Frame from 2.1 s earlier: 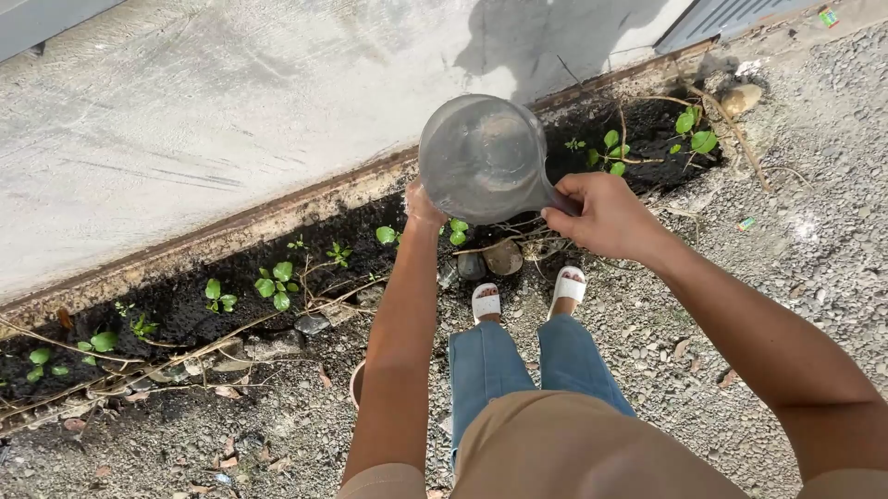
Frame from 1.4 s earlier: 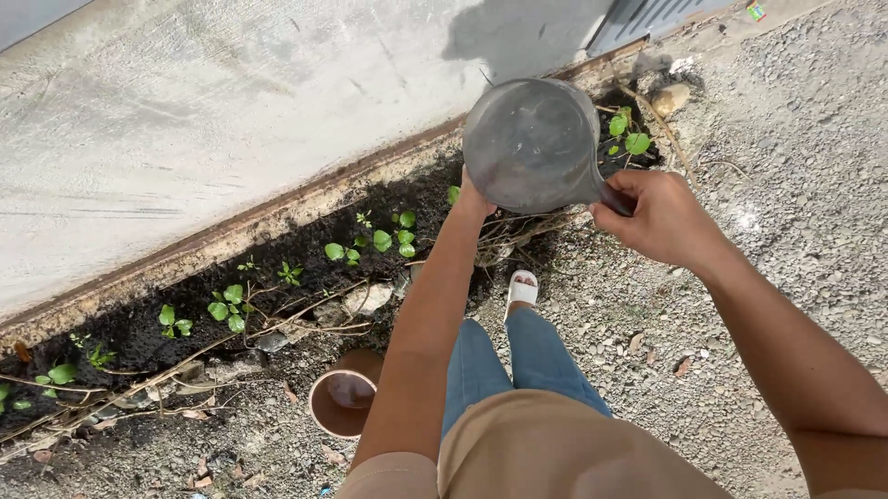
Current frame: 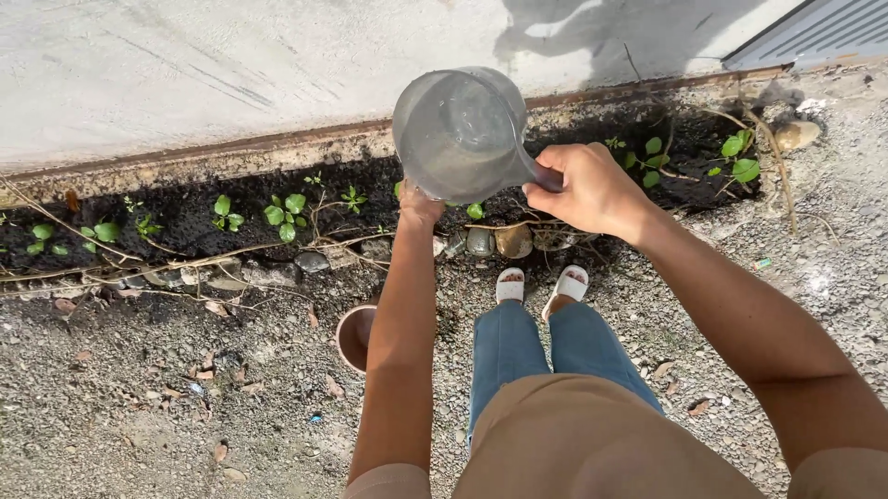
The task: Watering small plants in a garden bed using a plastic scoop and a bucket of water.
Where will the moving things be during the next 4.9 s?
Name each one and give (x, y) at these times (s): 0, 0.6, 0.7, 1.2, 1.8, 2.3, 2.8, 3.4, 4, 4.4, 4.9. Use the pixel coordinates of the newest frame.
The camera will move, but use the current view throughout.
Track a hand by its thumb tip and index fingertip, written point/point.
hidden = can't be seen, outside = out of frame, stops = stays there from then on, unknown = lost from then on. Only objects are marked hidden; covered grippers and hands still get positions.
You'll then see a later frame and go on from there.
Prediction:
translucent gray plastic scoop: (462, 136) (534, 140) (540, 139) (533, 142) (810, 99) outside outside outside outside outside outside
left hand: (431, 165)/(435, 168) (496, 156)/(497, 157) (496, 157)/(497, 158) (463, 169)/(466, 163) (634, 141)/(641, 142) (825, 98)/(831, 111) (673, 128)/(678, 131) (691, 135)/(693, 140) outside (870, 116)/(887, 116) (808, 115)/(810, 119)
right hand: (525, 186)/(540, 191) (589, 206)/(602, 199) (592, 206)/(606, 198) (589, 204)/(599, 202) (865, 192)/(871, 190) outside outside outside outside outside outside

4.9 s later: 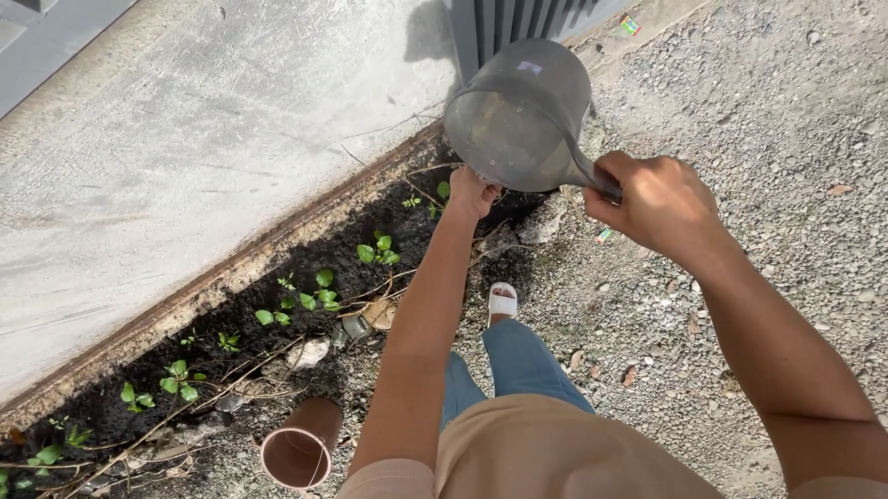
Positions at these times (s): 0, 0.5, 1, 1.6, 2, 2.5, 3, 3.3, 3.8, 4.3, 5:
translucent gray plastic scoop: (519, 118) (516, 119) (539, 103) (433, 163) (323, 233) (375, 187) (396, 187) (309, 255) (121, 364) (91, 370) (177, 403)
left hand: (482, 160)/(490, 159) (487, 158)/(492, 160) (499, 157)/(509, 153) (437, 196)/(444, 192) (363, 233)/(370, 229) (404, 217)/(411, 203) (428, 211)/(426, 194) (371, 239)/(387, 233) (259, 312)/(264, 302) (234, 325)/(239, 318) (191, 387)/(198, 377)
right hand: (599, 204)/(609, 191) (596, 204)/(608, 185) (613, 182)/(623, 175) (521, 225)/(533, 218) (414, 269)/(424, 259) (465, 240)/(472, 227) (483, 245)/(498, 239) (397, 297)/(408, 287) (212, 387)/(216, 376) (173, 405)/(181, 391) (227, 421)/(237, 419)

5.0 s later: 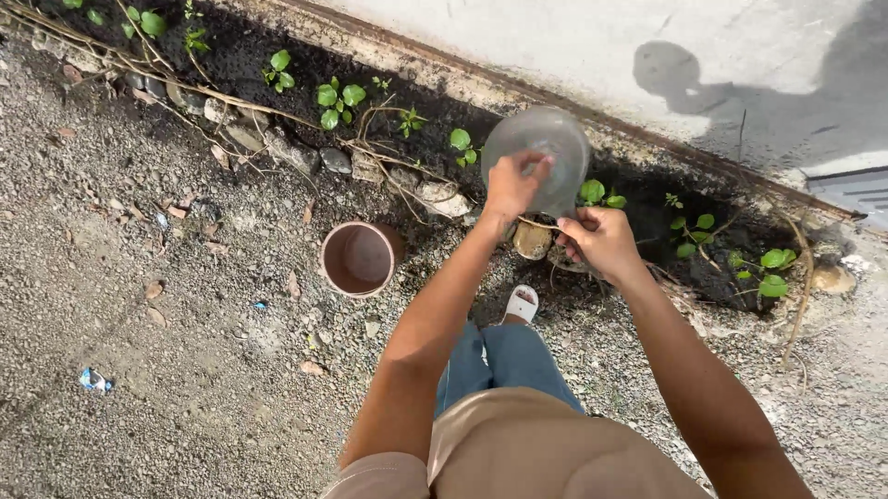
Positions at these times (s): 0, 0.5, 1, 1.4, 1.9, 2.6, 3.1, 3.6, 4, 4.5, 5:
translucent gray plastic scoop: (537, 159) (346, 228) (356, 253) (369, 243) (366, 243) (298, 212) (200, 39) outside outside outside outside
left hand: (551, 160)/(547, 156) (341, 220)/(347, 231) (339, 260)/(345, 259) (352, 255)/(357, 256) (358, 256)/(362, 255) (308, 192)/(316, 196) (261, 68)/(267, 69) (252, 12)/(268, 9) (306, 14)/(271, 7) (311, 2)/(316, 6) outside
right hand: (561, 223)/(560, 229) (380, 266)/(380, 276) (354, 279)/(366, 280) (366, 263)/(370, 269) (372, 259)/(373, 269) (325, 257)/(327, 265) (226, 108)/(228, 117) (199, 40)/(203, 52) (243, 62)/(255, 74) (243, 46)/(256, 59) outside

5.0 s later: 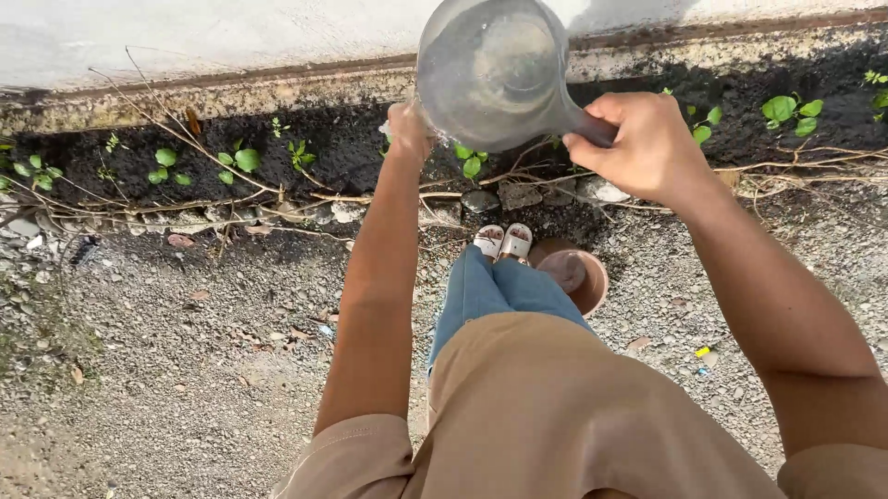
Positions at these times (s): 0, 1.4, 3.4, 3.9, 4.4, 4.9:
translucent gray plastic scoop: (494, 75) (609, 64) (451, 108) (314, 131) (337, 163) (335, 210)
left hand: (418, 112)/(429, 105) (520, 121)/(518, 110) (454, 140)/(448, 127) (350, 129)/(363, 134) (264, 188)/(315, 173) (315, 256)/(290, 225)
right hand: (572, 144)/(579, 147) (671, 145)/(689, 142) (527, 171)/(541, 162) (391, 202)/(396, 196) (401, 217)/(409, 229) (386, 243)/(398, 245)

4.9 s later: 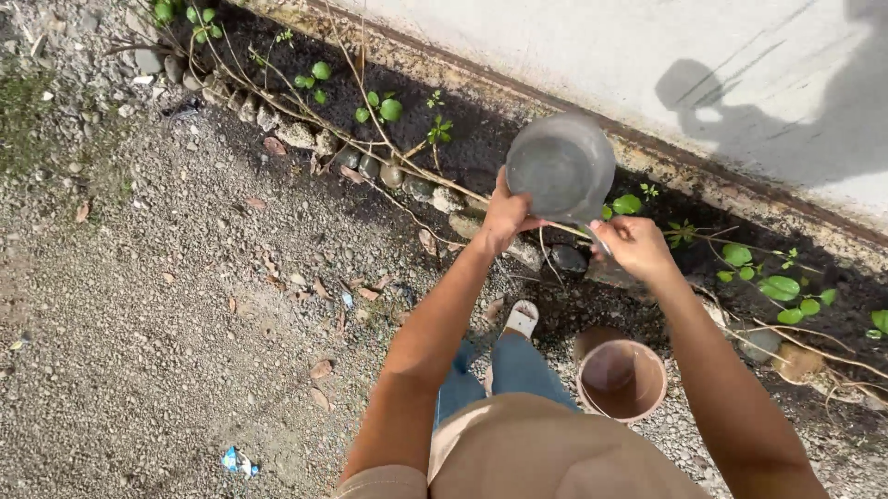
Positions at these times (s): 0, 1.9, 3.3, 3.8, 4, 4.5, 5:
translucent gray plastic scoop: (561, 169) outside outside outside outside outside outside
left hand: (533, 195)/(508, 160) (345, 44)/(344, 47) (334, 10)/(342, 21) (407, 13)/(417, 21) (387, 11)/(396, 20) (360, 28)/(370, 33) (410, 51)/(422, 51)
right hand: (594, 222)/(595, 232) outside outside outside outside outside outside

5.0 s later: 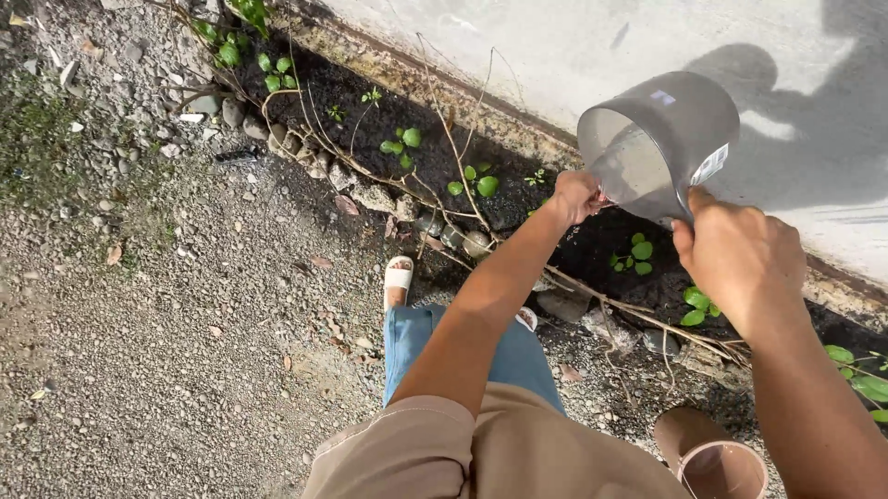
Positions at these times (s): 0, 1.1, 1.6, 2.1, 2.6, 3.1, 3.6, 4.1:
translucent gray plastic scoop: (658, 146) outside (476, 62) (626, 348) outside outside (690, 439) (708, 438)
left hand: (590, 182)/(602, 182) (331, 49)/(346, 54) (433, 55)/(430, 74) (641, 376)/(621, 373) outside (754, 496)/(747, 493) (700, 425)/(701, 423) (717, 438)/(720, 437)
right hand: (683, 223)/(694, 215) (262, 8)/outside (451, 137)/(480, 132) (585, 395)/(589, 389) outside outside (664, 422)/(665, 427) (692, 444)/(683, 439)

